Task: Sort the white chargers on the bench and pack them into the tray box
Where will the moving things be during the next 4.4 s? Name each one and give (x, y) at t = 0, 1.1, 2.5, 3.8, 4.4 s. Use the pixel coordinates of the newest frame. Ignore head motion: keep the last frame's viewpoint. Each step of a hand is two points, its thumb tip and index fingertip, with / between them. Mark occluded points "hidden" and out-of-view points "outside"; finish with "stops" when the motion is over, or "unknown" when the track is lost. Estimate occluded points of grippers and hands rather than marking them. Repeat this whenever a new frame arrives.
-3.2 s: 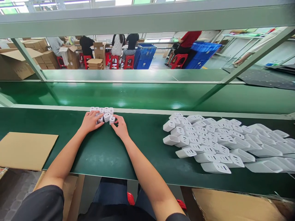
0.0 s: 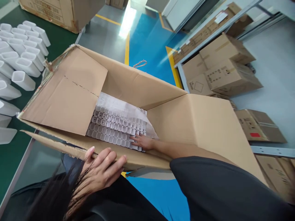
bunch of white chargers: hidden (146, 135) hidden outside hidden
long cardboard box with flaps: hidden (127, 122) (58, 134) stops
right hand: (141, 146)/(132, 143) (142, 133)/(138, 133) unknown

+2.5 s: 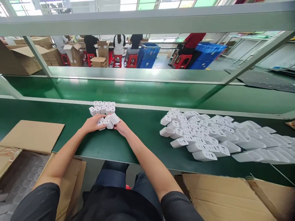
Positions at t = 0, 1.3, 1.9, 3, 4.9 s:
left hand: (106, 126)/(106, 117) (102, 125)/(98, 112) (100, 122)/(101, 114) (99, 123)/(102, 117) unknown
right hand: (111, 119)/(108, 115) (116, 126)/(110, 116) (123, 122)/(116, 117) (110, 128)/(108, 117) unknown

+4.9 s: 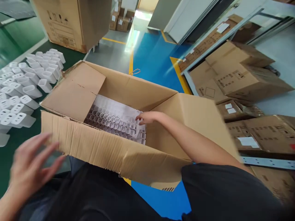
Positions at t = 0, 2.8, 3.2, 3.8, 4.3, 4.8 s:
bunch of white chargers: hidden (35, 194) outside outside outside outside

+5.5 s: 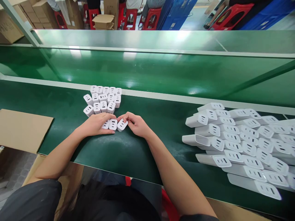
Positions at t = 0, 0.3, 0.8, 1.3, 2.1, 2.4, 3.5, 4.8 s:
bunch of white chargers: (100, 108) (100, 108) (101, 109) (93, 110) (93, 110) (95, 109) (101, 108) (106, 119)
bunch of white chargers: (110, 125) (111, 125) (123, 117) (128, 124) (126, 120) (126, 122) (129, 120) (130, 121)
left hand: (114, 131)/(115, 120) (114, 134)/(114, 117) (108, 115)/(111, 110) (110, 121)/(116, 123) (105, 120)/(112, 124) (104, 111)/(107, 111) (105, 113)/(106, 103) (95, 103)/(95, 97)
right hand: (127, 123)/(125, 123) (125, 118)/(119, 113) (120, 122)/(115, 117) (124, 124)/(119, 119) (122, 123)/(117, 119) (122, 125)/(117, 120) (123, 123)/(117, 116) (128, 122)/(123, 112)

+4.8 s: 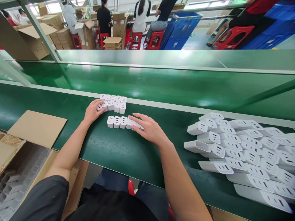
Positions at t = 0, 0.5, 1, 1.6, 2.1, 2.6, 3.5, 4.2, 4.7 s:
bunch of white chargers: (114, 122) (114, 122) (114, 122) (114, 122) (114, 122) (117, 123) (123, 126) (126, 131) (123, 133)
white charger: (99, 107) (98, 115) (97, 122) (95, 127) (92, 119) (103, 123) (106, 125) (109, 129) (105, 130)
white charger: (104, 106) (101, 109) (99, 115) (100, 117) (100, 118) (108, 122) (113, 126) (115, 129) (113, 132)
left hand: (104, 108)/(104, 103) (105, 111)/(103, 105) (101, 127)/(101, 108) (100, 116)/(98, 109) (98, 123)/(96, 109) (111, 128)/(112, 118) (113, 113)/(122, 118) (118, 118)/(122, 120) (116, 121)/(122, 121)
right hand: (133, 125)/(129, 117) (132, 125)/(128, 117) (132, 125)/(128, 118) (132, 125)/(128, 118) (132, 125)/(128, 117) (136, 129)/(132, 122) (127, 130)/(124, 121) (127, 135)/(125, 126) (150, 120)/(146, 114)

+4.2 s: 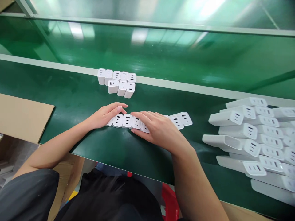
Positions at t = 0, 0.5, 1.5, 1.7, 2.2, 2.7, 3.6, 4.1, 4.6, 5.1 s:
white charger: (184, 119) (184, 119) (178, 149) (176, 147) (177, 147) (179, 148) (177, 130) (171, 133) (190, 134) (208, 148)
white charger: hidden (151, 137) (151, 137) (151, 137) (151, 137) (151, 137) (151, 137) (155, 130) (169, 129) (207, 148)
left hand: (123, 105)/(127, 107) (120, 111)/(127, 109) (126, 119)/(126, 114) (126, 120)/(126, 115) (126, 118)/(126, 117) stops
right hand: (133, 127)/(130, 115) (174, 110)/(166, 99) (177, 154)/(178, 135) (172, 159)/(188, 140) (167, 159)/(184, 141) (170, 156)/(184, 140) (175, 133)/(179, 117) (153, 136)/(150, 124) (168, 135)/(162, 118) (195, 149)/(198, 132)

